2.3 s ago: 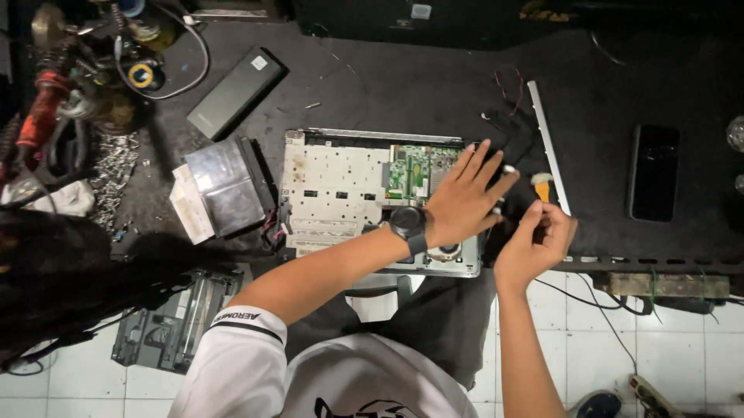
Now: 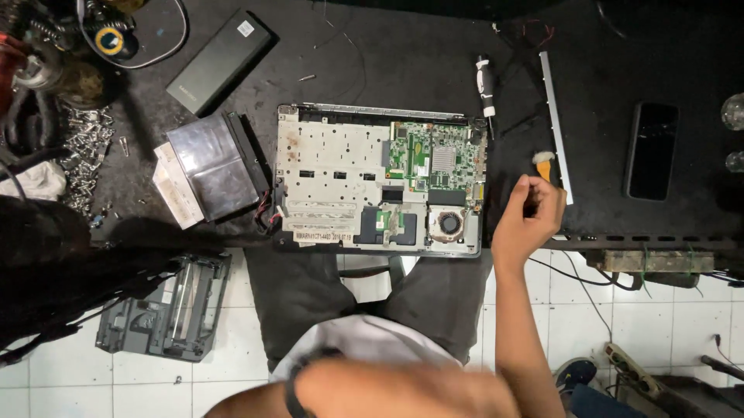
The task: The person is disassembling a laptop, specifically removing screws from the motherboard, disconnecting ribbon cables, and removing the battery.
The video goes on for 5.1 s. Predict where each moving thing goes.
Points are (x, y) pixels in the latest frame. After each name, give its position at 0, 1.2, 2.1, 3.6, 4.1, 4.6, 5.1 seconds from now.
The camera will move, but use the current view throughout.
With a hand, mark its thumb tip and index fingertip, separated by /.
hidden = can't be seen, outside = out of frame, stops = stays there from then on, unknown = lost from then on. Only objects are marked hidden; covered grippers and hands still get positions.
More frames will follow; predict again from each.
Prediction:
flat grey laptop battery: (217, 166) (217, 166) (211, 172) (216, 174) (208, 163) (205, 163) (200, 163)
left hand: outside (188, 165)/(200, 149) (245, 196)/(170, 172) (249, 152)/(223, 123) (242, 141)/(228, 126) (233, 139)/(226, 128) (227, 138)/(226, 129)
right hand: (527, 182)/(520, 183) (505, 187)/(505, 191) (504, 187)/(506, 189) (505, 181)/(510, 185) (528, 182)/(524, 188) (511, 61)/(546, 60) (506, 62)/(519, 68)

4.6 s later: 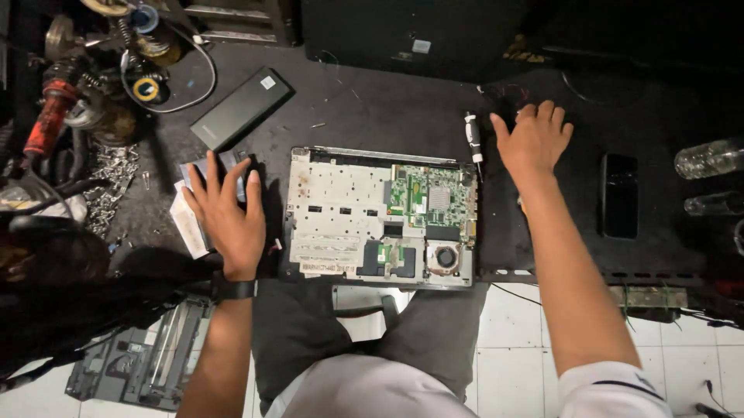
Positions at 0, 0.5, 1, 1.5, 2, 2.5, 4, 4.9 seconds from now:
black laptop speaker with wire: hidden (498, 111) (525, 115) (507, 123) (522, 104) (483, 248) (349, 312) (343, 315)
black laptop speaker with wire: hidden hidden hidden hidden hidden (435, 275) (288, 264) (286, 264)
left hand: (254, 175)/(248, 164) (250, 173)/(248, 165) (253, 174)/(251, 167) (252, 173)/(251, 166) (250, 176)/(253, 169) (220, 178)/(216, 164) (268, 276)/(273, 279) (274, 275)/(279, 270)
right hand: (497, 115)/(526, 115) (492, 116)/(504, 121) (522, 126)/(529, 113) (502, 129)/(514, 123) (521, 111)/(528, 107) (490, 245)/(475, 247) (336, 289)/(331, 279) (341, 286)/(325, 280)

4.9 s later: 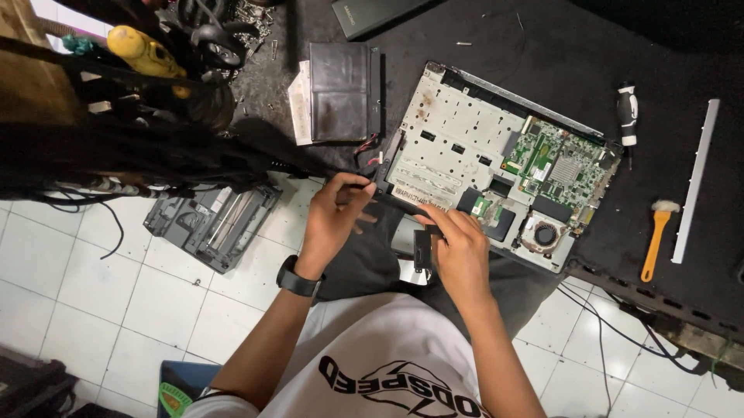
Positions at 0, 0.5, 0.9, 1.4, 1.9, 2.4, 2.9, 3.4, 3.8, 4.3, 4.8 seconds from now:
black laptop speaker with wire: (423, 250) (443, 254) (483, 275) (552, 283) (568, 306) (576, 319) (572, 319) (562, 329) (546, 319) (560, 326) (561, 327)
black laptop speaker with wire: (385, 180) (388, 166) (388, 166) (393, 161) stops
left hand: (372, 187)/(373, 184) (373, 182)/(364, 184) (404, 196)/(404, 148) (512, 269)/(528, 247) (551, 294)/(545, 297) (557, 304)/(565, 290) (555, 291)/(553, 289) (550, 307)/(546, 303) (535, 299)/(539, 287) (545, 307)/(548, 297) (544, 301)/(549, 299)
right hand: (429, 222)/(417, 210) (435, 241)/(446, 209) (471, 280)/(476, 245) (568, 298)/(558, 285) (558, 325)/(569, 307) (553, 309)/(554, 293) (558, 313)/(557, 292) (543, 327)/(553, 306) (526, 317)/(544, 309) (546, 313)/(555, 302) (560, 313)/(553, 308)

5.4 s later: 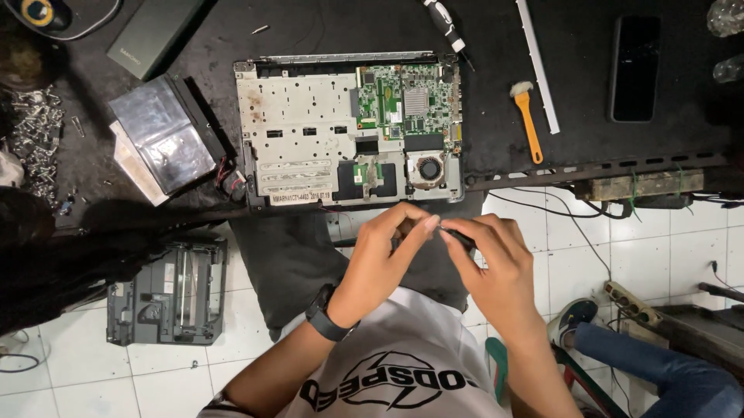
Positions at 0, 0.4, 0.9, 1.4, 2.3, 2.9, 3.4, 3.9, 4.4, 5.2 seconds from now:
black laptop speaker with wire: (458, 238) (473, 210) (469, 169) (464, 170) (448, 168) (458, 161) (471, 163) (452, 178) stops
left hand: (434, 219)/(437, 230) (450, 196)/(450, 189) (437, 182)/(445, 169) (433, 178)/(440, 167) (429, 178)/(435, 169) (429, 176)/(435, 166) (428, 176)/(435, 170) (404, 193)/(414, 181) (396, 185)/(410, 177) (414, 193)/(415, 176)
right hand: (449, 231)/(445, 223) (461, 204)/(462, 199) (460, 161)/(461, 159) (457, 160)/(455, 159) (458, 162)/(454, 158) (458, 157)/(461, 150) (470, 162)/(475, 164) (463, 178)/(466, 170) (463, 174)/(473, 176) (448, 182)/(472, 184)

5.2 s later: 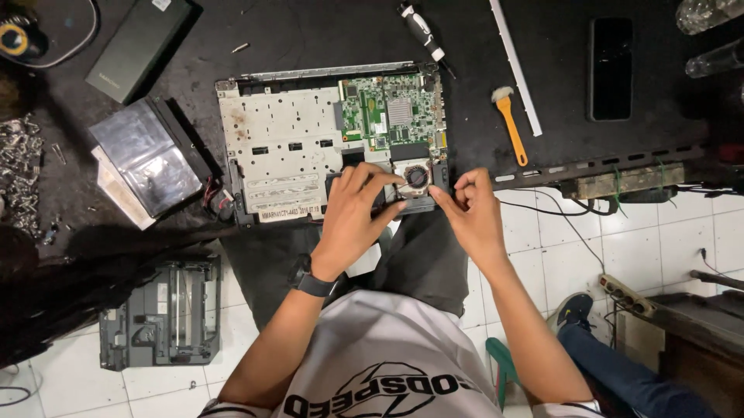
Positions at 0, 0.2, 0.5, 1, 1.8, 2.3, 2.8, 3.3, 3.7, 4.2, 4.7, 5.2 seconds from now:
black and white screwdriver: (423, 34) (423, 34) (423, 34) (423, 34) (423, 34) (423, 34) (419, 29) (520, 150) (499, 239) (483, 237) (501, 219) (504, 154)
left hand: (402, 202)/(402, 185) (405, 204)/(403, 186) (406, 204)/(405, 188) (380, 181)/(387, 167) (419, 214)/(415, 199) (342, 189)/(349, 186) (333, 238)/(337, 238) (395, 225)/(398, 227) (409, 236)/(407, 235) (402, 230)/(403, 234) (426, 224)/(427, 222) (422, 200)/(417, 158)
right hand: (435, 189)/(459, 189) (491, 141)/(498, 144) (519, 124)/(532, 122) (462, 114)/(472, 117) (413, 208)/(411, 216) (378, 216)/(357, 179) (418, 41)/(429, 31) (503, 157)/(578, 105) (488, 236)/(563, 234) (475, 237)/(539, 232) (468, 223)/(550, 209) (484, 162)/(544, 134)

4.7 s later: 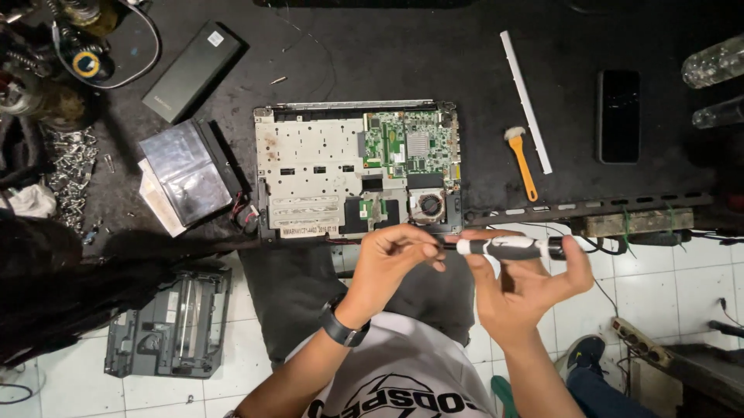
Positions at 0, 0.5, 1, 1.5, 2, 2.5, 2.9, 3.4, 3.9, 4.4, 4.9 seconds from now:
black and white screwdriver: (507, 247) (513, 188) (491, 188) (487, 186) (489, 192) (487, 190) (483, 191) (489, 192) (476, 192) (486, 191) (480, 191)
left hand: (436, 248)/(438, 246) (434, 227)/(431, 187) (430, 227)/(432, 184) (430, 229)/(432, 184) (430, 229)/(431, 184) (430, 230)/(431, 185) (430, 229)/(431, 184) (432, 229)/(431, 184) (430, 230)/(431, 185) (431, 228)/(432, 183) (434, 222)/(429, 177)
right hand: (476, 250)/(551, 241) (494, 195)/(551, 172) (476, 196)/(520, 177) (474, 196)/(517, 178) (472, 193)/(520, 179) (468, 192)/(514, 179) (459, 196)/(490, 178) (483, 201)/(521, 183) (478, 211)/(500, 196) (477, 199)/(521, 184) (475, 199)/(506, 183)

